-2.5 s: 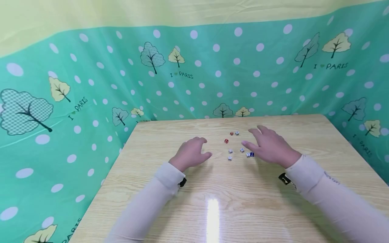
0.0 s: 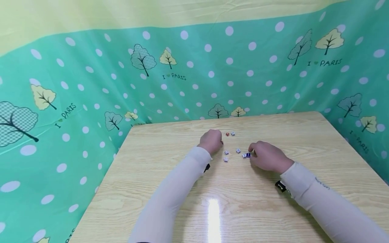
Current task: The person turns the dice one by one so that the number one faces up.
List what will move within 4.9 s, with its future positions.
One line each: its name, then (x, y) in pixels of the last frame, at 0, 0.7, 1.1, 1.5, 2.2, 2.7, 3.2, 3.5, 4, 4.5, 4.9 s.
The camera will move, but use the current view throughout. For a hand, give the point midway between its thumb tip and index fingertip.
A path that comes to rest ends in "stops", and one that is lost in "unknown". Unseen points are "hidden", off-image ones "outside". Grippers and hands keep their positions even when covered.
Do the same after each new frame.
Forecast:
red die: (222, 143) (209, 150) (202, 157) (198, 168) (197, 183) (199, 180) stops
dark blue die: (248, 155) (248, 155) (248, 155) (248, 155) (248, 155) (247, 154) (247, 154) (247, 155) (249, 158) (249, 166) (248, 172)
left hand: (218, 146) (206, 153) (200, 160) (197, 171) (195, 187) (196, 184) stops
right hand: (250, 156) (248, 156) (246, 157) (246, 157) (247, 157) (246, 157) (248, 157) (247, 158) (249, 161) (249, 169) (248, 176)

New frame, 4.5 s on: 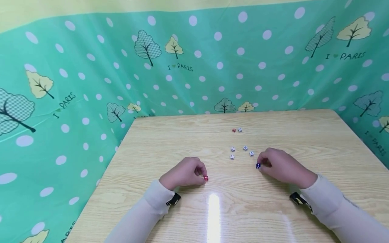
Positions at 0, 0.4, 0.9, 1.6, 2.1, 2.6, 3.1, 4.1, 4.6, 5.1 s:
dark blue die: (258, 165) (257, 172) (257, 180) stops
right hand: (259, 169) (257, 176) (257, 183) (256, 185) stops

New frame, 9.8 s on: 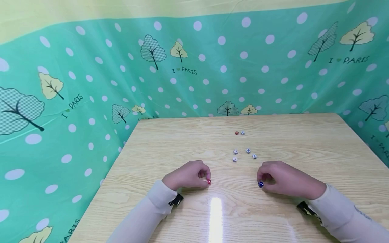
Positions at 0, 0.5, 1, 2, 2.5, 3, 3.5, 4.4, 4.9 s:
dark blue die: (261, 184) (261, 184) (261, 185) (260, 184) (260, 185) (260, 185) (264, 182) (281, 167) (287, 162)
right hand: (260, 186) (258, 189) (259, 190) (259, 188) (260, 188) (259, 189) (263, 185) (282, 171) (286, 167)

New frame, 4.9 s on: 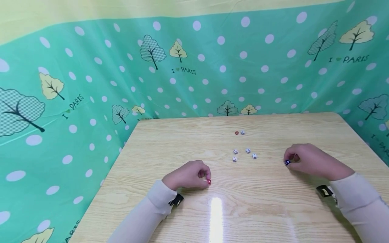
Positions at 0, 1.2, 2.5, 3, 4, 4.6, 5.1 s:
white die: (255, 156) (255, 156) (255, 156) (254, 156) (263, 171) (268, 183) (268, 183)
right hand: (286, 166) (290, 166) (258, 159) (252, 159) (262, 175) (266, 187) (267, 187)

